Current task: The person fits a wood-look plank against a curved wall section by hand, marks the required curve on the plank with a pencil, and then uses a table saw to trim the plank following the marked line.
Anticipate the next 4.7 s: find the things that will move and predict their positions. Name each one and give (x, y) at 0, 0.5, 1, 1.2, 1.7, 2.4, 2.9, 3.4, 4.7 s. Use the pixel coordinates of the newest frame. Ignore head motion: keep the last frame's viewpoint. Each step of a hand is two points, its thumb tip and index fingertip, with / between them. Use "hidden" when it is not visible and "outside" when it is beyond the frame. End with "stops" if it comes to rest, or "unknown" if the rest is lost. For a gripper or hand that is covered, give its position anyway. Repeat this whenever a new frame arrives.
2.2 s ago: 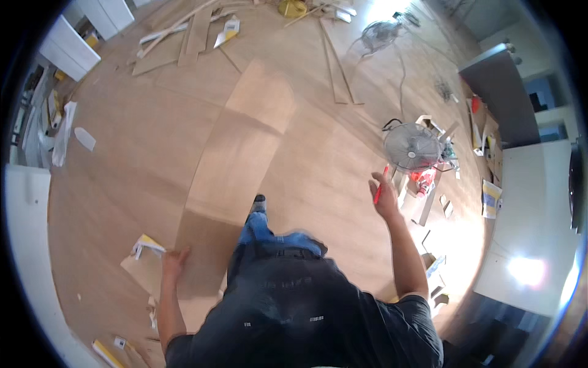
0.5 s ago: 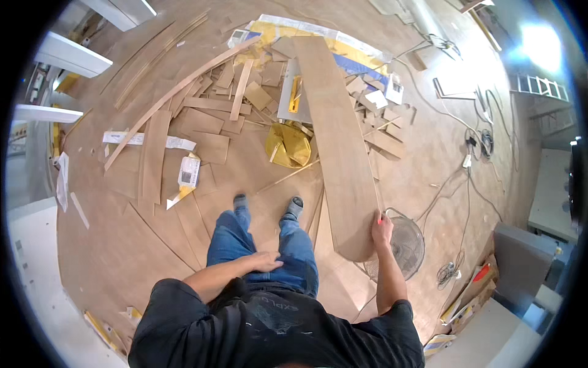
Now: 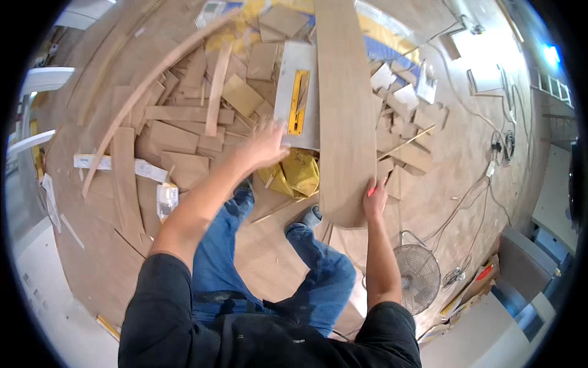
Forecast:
long wood-look plank: (346, 106) (348, 69) (327, 39) (325, 31) (324, 33) (327, 40) (329, 45) (330, 52) (330, 64)
red pencil: (372, 190) (382, 106) (346, 72) (341, 68) (355, 36) (358, 80) (360, 81) (357, 87) (356, 96)
left hand: (286, 155)/(282, 134) (311, 142)/(318, 119) (294, 54)/(290, 46) (298, 43)/(290, 33) (298, 44)/(291, 33) (307, 41)/(298, 31) (312, 21)/(304, 22) (312, 23)/(306, 19) (312, 31)/(306, 26)
right hand: (372, 177)/(372, 180) (378, 97)/(383, 98) (346, 70)/(351, 71) (343, 65)/(348, 67) (339, 42)/(337, 44) (352, 73)/(361, 71) (354, 72)/(360, 73) (353, 77)/(358, 77) (352, 87)/(357, 86)

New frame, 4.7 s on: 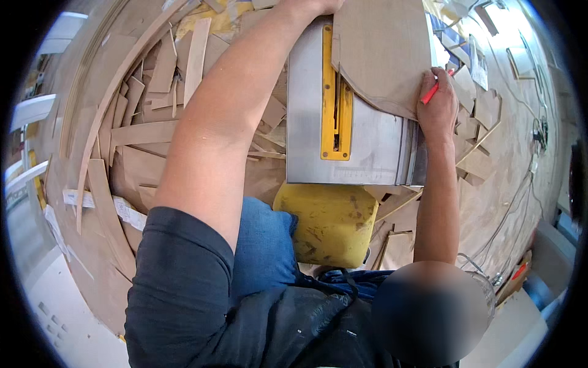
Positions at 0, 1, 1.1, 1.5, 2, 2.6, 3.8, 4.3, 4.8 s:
long wood-look plank: (381, 32) (380, 37) (382, 38) (381, 39) (381, 35) (380, 80) (223, 20) (221, 21) (220, 26)
red pencil: (435, 88) (432, 107) (434, 109) (433, 112) (434, 110) (430, 255) outside (376, 4) (375, 7)
left hand: outside outside outside outside outside outside (137, 68)/(139, 63) (135, 66)/(139, 60) (134, 72)/(136, 66)
right hand: (428, 73)/(432, 72) (429, 91)/(432, 88) (429, 92)/(432, 90) (428, 96)/(432, 92) (431, 95)/(434, 92) (429, 236)/(436, 218) outside outside outside

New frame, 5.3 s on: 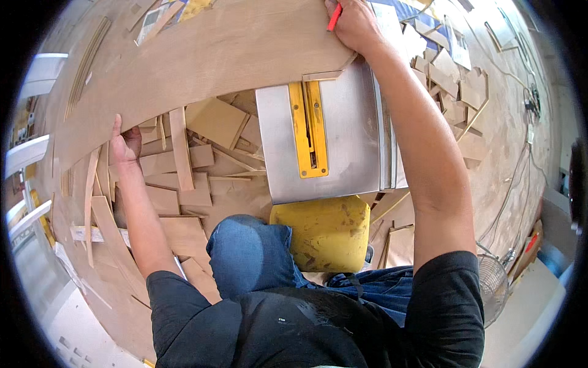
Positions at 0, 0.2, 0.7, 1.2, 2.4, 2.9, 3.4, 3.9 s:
long wood-look plank: (191, 63) (193, 63) (193, 49) (155, 30) (352, 33) (351, 30) (347, 34) (343, 33)
red pencil: (336, 15) (337, 16) outside (371, 83) (454, 108) (418, 98) stops
left hand: (118, 117)/(119, 109) (119, 118)/(120, 109) (122, 105)/(124, 98) (83, 126)/(83, 116) outside outside outside outside
right hand: (329, 1)/(328, 2) (331, 3)/(329, 4) outside (370, 79)/(375, 68) (441, 99)/(435, 105) (413, 87)/(413, 84) stops

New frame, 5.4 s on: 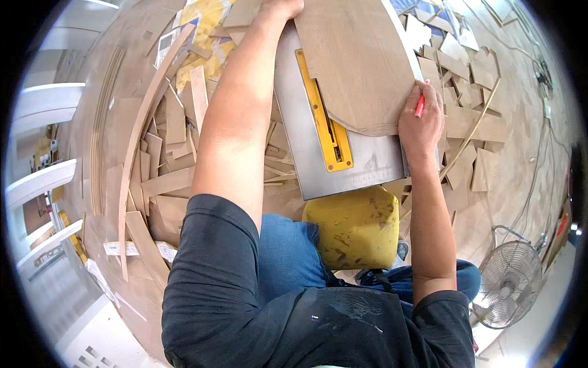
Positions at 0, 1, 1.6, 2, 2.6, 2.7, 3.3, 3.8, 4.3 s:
long wood-look plank: (349, 44) (354, 48) (356, 50) (351, 49) (351, 29) (352, 28) (334, 43) (319, 112) (216, 134)
red pencil: (421, 103) (426, 108) (433, 106) (432, 99) (444, 81) (443, 79) (423, 138) (449, 232) (426, 182)
left hand: outside outside outside outside outside outside outside (225, 39)/(238, 29) (112, 183)/(114, 163)
right hand: (418, 89)/(418, 83) (421, 92)/(420, 88) (424, 88)/(422, 84) (422, 82)/(422, 76) (431, 67)/(429, 62) (433, 67)/(429, 63) (416, 129)/(415, 124) (444, 221)/(448, 204) (397, 194)/(394, 136)

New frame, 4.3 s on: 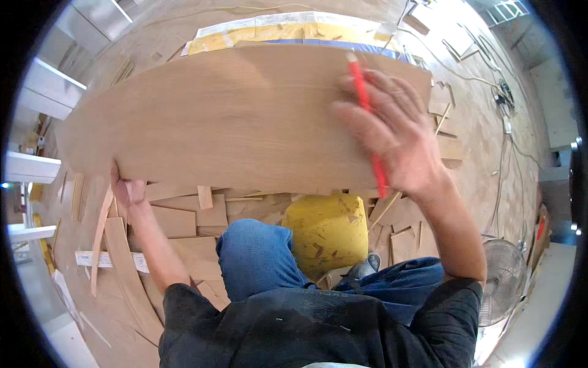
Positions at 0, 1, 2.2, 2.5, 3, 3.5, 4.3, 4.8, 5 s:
long wood-look plank: (230, 120) (182, 155) (211, 196) (211, 197) (211, 191) (206, 191) (202, 177) (202, 176) (197, 175)
red pencil: (367, 124) (237, 127) (256, 146) (258, 148) (258, 155) (253, 162) (251, 152) (250, 159) (247, 162)
left hand: (111, 165)/(118, 148) (148, 243)/(145, 231) (194, 279)/(190, 268) (194, 280)/(190, 269) (190, 282)/(185, 269) (176, 280)/(173, 269) (161, 263)/(159, 255) (156, 261)/(152, 251) (149, 253)/(148, 244)
right hand: (353, 137)/(345, 98) (238, 133)/(234, 118) (257, 154)/(252, 137) (258, 157)/(253, 139) (258, 162)/(252, 143) (255, 170)/(250, 152) (252, 160)/(248, 145) (252, 166)/(246, 151) (252, 169)/(246, 152)

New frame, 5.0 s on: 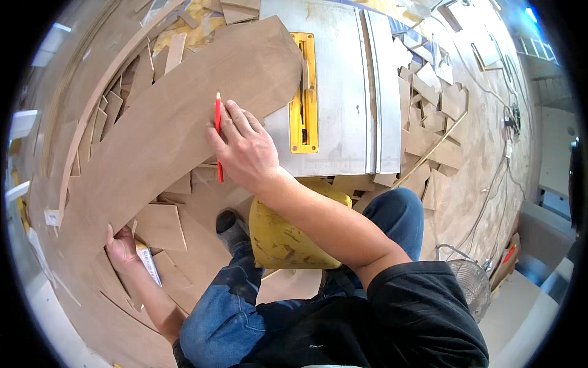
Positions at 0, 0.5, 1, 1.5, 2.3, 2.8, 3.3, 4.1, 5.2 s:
long wood-look plank: (161, 138) (165, 104) (167, 96) (161, 97) (162, 95) (162, 112) (158, 117) (158, 116) (165, 79)
red pencil: (219, 134) (227, 92) (231, 92) (226, 96) (223, 103) (222, 126) (216, 136) (214, 139) (221, 82)
left hand: (109, 222)/(109, 210) (97, 182)/(102, 175) (90, 167)/(95, 161) (90, 170)/(94, 163) (86, 155)/(92, 148) (85, 165)/(92, 158) (80, 160)/(89, 153) (85, 158)/(93, 151) (87, 139)/(89, 136)
right hand: (224, 144)/(219, 121) (226, 105)/(224, 86) (227, 102)/(227, 82) (225, 107)/(225, 86) (222, 110)/(223, 88) (220, 133)/(222, 110) (216, 144)/(217, 121) (213, 151)/(217, 125) (218, 88)/(221, 65)

